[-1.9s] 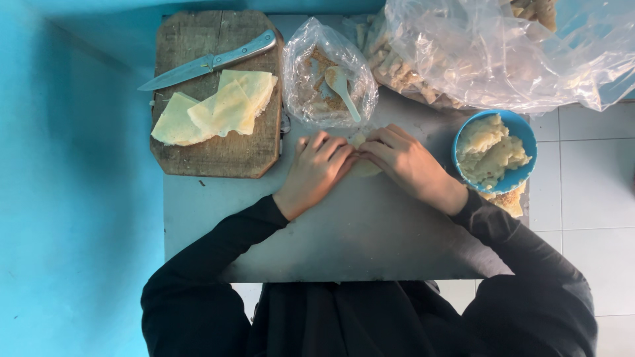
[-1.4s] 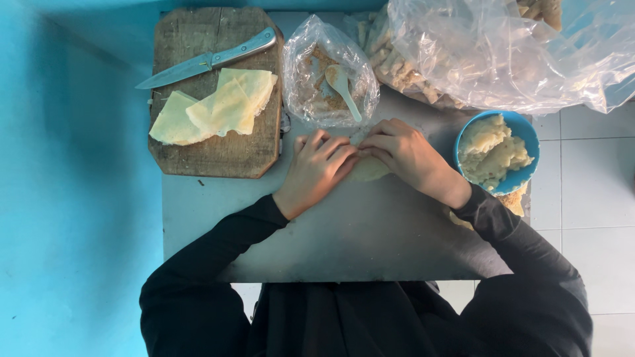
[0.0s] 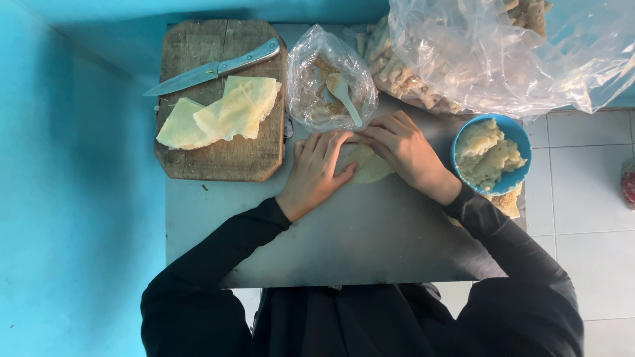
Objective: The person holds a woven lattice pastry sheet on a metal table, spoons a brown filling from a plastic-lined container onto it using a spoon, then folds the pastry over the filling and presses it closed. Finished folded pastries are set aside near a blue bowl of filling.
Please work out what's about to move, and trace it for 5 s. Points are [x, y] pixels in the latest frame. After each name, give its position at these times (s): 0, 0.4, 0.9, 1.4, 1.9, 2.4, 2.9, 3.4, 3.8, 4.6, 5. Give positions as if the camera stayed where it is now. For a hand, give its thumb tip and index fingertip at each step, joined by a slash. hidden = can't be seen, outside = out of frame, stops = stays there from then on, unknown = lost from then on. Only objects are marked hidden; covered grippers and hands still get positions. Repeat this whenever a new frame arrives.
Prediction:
small rolled pastry: [355, 138] [353, 138] [385, 142] outside outside hidden hidden hidden hidden hidden hidden
white plastic spoon: [343, 96] [343, 96] [343, 96] [343, 96] [343, 96] [343, 96] [343, 96] [341, 74] [343, 76] [350, 87] [395, 164]
left hand: [353, 166]/[349, 134] [353, 166]/[347, 131] [347, 170]/[343, 136] [341, 172]/[342, 146] [339, 173]/[341, 149] [344, 169]/[342, 160] [343, 187]/[340, 175] [336, 178]/[345, 167] [341, 183]/[350, 172] [336, 181]/[347, 172] [344, 176]/[343, 171]
right hand: [371, 147]/[364, 128] [370, 146]/[361, 127] [392, 159]/[383, 137] [595, 7]/outside outside/[518, 7] [482, 89]/[477, 70] [362, 128]/[365, 105] [359, 93]/[362, 83] [354, 95]/[356, 87] [372, 105]/[367, 88] [433, 170]/[428, 159]

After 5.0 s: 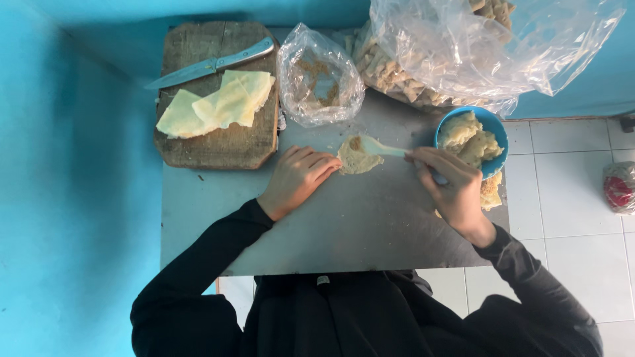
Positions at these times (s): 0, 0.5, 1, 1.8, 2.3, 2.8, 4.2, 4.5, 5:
white plastic spoon: [381, 149] [379, 160] [382, 163] [364, 153] [366, 168] [339, 96] [370, 151] [377, 152] [381, 153]
right hand: [419, 160]/[413, 150] [411, 189]/[394, 174] [405, 184]/[401, 170] [385, 183]/[380, 169] [387, 198]/[378, 185] [360, 109]/[354, 97] [402, 162]/[397, 153] [407, 163]/[401, 154] [417, 162]/[407, 154]

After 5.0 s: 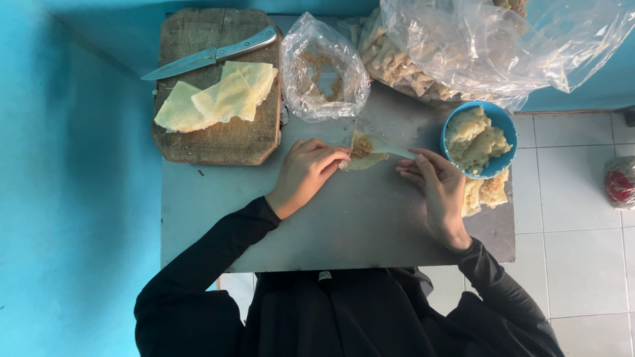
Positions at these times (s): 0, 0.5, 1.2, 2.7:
white plastic spoon: [385, 148] [357, 93] [342, 98] [342, 98]
right hand: [422, 158]/[412, 149] [397, 104]/[383, 93] [390, 166]/[386, 153] [379, 175]/[368, 152]

